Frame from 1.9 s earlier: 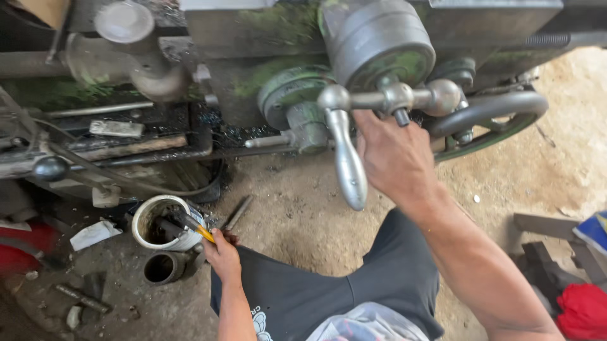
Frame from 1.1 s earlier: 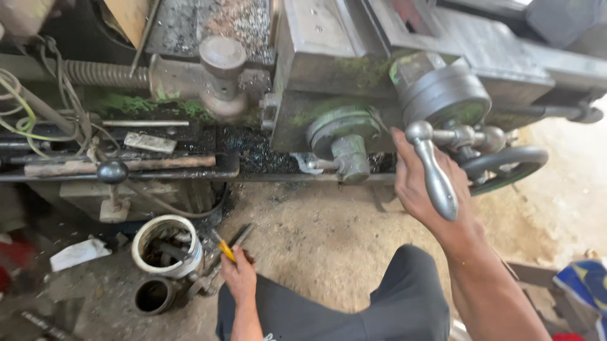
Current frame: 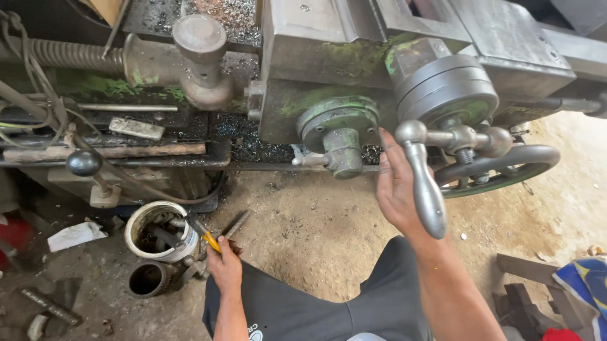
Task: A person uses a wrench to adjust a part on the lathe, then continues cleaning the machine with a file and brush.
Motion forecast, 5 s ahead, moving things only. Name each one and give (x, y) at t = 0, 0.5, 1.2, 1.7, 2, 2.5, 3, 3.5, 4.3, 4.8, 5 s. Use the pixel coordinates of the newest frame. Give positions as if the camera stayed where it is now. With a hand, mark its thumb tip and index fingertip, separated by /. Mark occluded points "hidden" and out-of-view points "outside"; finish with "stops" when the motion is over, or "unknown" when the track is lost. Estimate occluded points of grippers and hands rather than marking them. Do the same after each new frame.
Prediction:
long thin gray and orange blade: hidden (398, 164) (389, 192) (386, 192) (383, 191) (376, 215) (392, 181) (385, 198) (373, 228) (354, 237) (344, 244)
right hand: (383, 160)/(380, 131) (393, 155)/(385, 130) (387, 169)/(383, 148) (388, 164)/(384, 143) (383, 162)/(382, 140) (371, 186)/(360, 179) (387, 154)/(372, 146) (405, 170)/(394, 161) (363, 165)/(366, 138) (348, 162)/(350, 135) (334, 170)/(331, 152)

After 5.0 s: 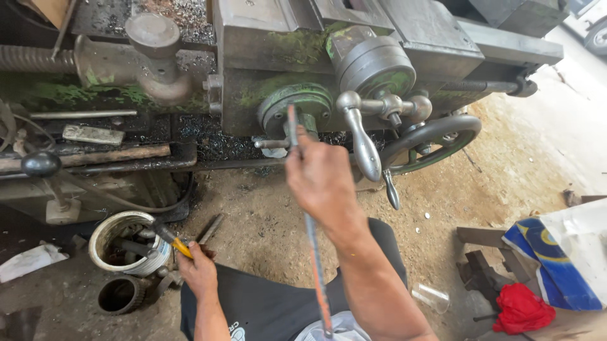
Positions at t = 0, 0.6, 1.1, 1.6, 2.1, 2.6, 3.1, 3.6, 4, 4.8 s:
yellow-handled brush: (179, 246) (176, 251) (174, 253) (187, 250) (256, 231) (294, 197) (283, 199) (363, 217) (393, 148) (368, 169)
long thin gray and orange blade: (308, 218) (305, 217) (346, 206) (318, 225) (291, 248) (276, 245) (265, 242) (253, 239) (207, 235) (156, 229)
left hand: (191, 244)/(192, 249) (186, 248)/(187, 253) (184, 251)/(183, 256) (199, 246)/(203, 253) (273, 228)/(272, 233) (293, 229)/(270, 225) (273, 233)/(269, 218) (261, 235)/(268, 237) (209, 240)/(212, 239) (158, 232)/(155, 228)
right hand: (293, 151)/(290, 137) (286, 154)/(284, 135) (341, 182)/(349, 159) (310, 197)/(312, 183) (274, 220)/(267, 222) (295, 204)/(305, 204) (276, 203)/(279, 205) (361, 233)/(359, 210) (406, 150)/(400, 135) (348, 160)/(360, 146)

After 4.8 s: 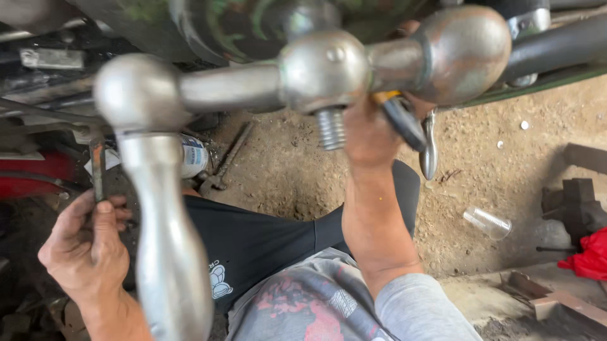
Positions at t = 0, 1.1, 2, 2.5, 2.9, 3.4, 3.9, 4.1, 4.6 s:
yellow-handled brush: (387, 99) (287, 114) (177, 94) (223, 75) (138, 125) (124, 100) (188, 176) (208, 185) (275, 189)
long thin gray and orange blade: (100, 194) (108, 209) (83, 216) (74, 230) (79, 229) (92, 221) (70, 217) (113, 143) (187, 133)
left hand: (102, 198)/(100, 192) (107, 216)/(107, 210) (82, 223)/(82, 213) (73, 234)/(73, 224) (81, 240)/(76, 225) (93, 226)/(93, 214) (72, 219)/(67, 205) (126, 147)/(117, 141) (192, 132)/(174, 85)
right hand: (361, 78)/(371, 61) (251, 75)/(277, 60) (156, 76)/(165, 89) (202, 55)/(212, 40) (105, 105)/(112, 87) (85, 71)/(97, 69) (182, 172)/(170, 145) (198, 178)/(190, 160) (262, 180)/(259, 170)

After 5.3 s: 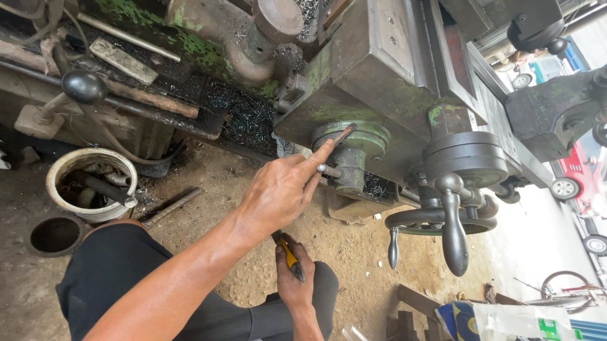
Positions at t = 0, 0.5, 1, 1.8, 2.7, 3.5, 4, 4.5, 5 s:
yellow-handled brush: (289, 256) (293, 262) (299, 267) (300, 268) (296, 269) (295, 270) (300, 270) (300, 261) (303, 268)
long thin gray and orange blade: (303, 178) (300, 200) (294, 216) (293, 215) (300, 201) (286, 215) (286, 221) (291, 193) (289, 164)
left hand: (317, 176)/(331, 139) (321, 175)/(325, 142) (309, 184)/(310, 155) (305, 186)/(303, 162) (321, 180)/(333, 156) (303, 188)/(306, 163) (301, 194)/(303, 171) (314, 189)/(321, 174) (313, 171)/(337, 160)
right hand: (281, 249)/(283, 234) (284, 251)/(285, 240) (292, 256)/(285, 263) (287, 256)/(284, 261) (291, 264)/(291, 253) (288, 264)/(287, 253) (290, 262)/(290, 251) (295, 261)/(293, 246) (299, 267)/(297, 254)

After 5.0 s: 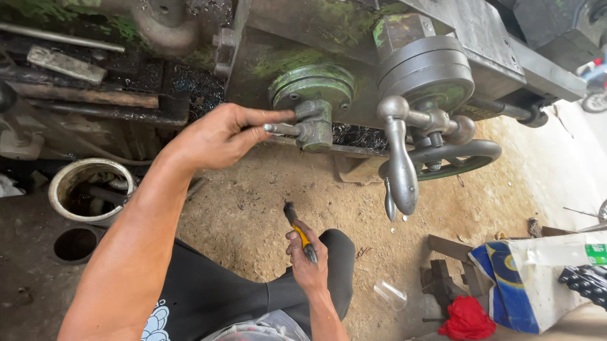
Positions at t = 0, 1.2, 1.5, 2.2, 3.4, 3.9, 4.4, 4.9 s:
yellow-handled brush: (301, 235) (306, 233) (306, 233) (309, 233) (312, 234) stops
long thin gray and orange blade: (242, 131) (255, 169) (249, 136) (253, 161) (259, 162) (260, 163) (256, 156) (237, 133)
left hand: (269, 132)/(295, 115) (279, 158)/(281, 135) (270, 135)/(287, 114) (267, 153)/(271, 133) (270, 139)/(276, 143) (271, 147)/(279, 149) (272, 145)/(277, 141) (260, 132)/(267, 118)
right hand: (294, 235)/(293, 222) (301, 234)/(299, 222) (302, 235)/(298, 222) (306, 234)/(302, 220) (310, 234)/(304, 223) stops

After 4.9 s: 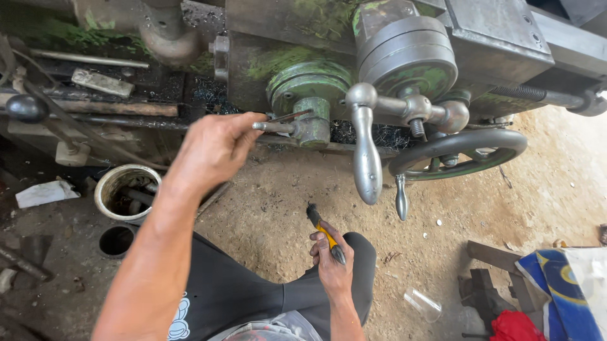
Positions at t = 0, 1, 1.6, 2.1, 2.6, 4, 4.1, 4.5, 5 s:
yellow-handled brush: (325, 235) (379, 149) (379, 175) (384, 175) (355, 176) (300, 206) (305, 200) (304, 196) (317, 141)
long thin gray and orange blade: (237, 133) (195, 173) (172, 147) (149, 151) (127, 159) (146, 175) (149, 175) (172, 174) (181, 187)
left hand: (259, 131)/(266, 118) (227, 164)/(229, 157) (184, 139)/(191, 134) (158, 148)/(164, 140) (133, 149)/(142, 145) (155, 169)/(166, 167) (159, 168)/(167, 165) (179, 171)/(185, 163) (190, 182)/(197, 174)
right hand: (321, 235)/(319, 222) (348, 134)/(349, 130) (361, 168)/(361, 156) (375, 165)/(369, 158) (346, 169)/(345, 171) (294, 189)/(301, 201) (297, 185)/(301, 176) (298, 184)/(297, 178) (298, 130)/(296, 114)

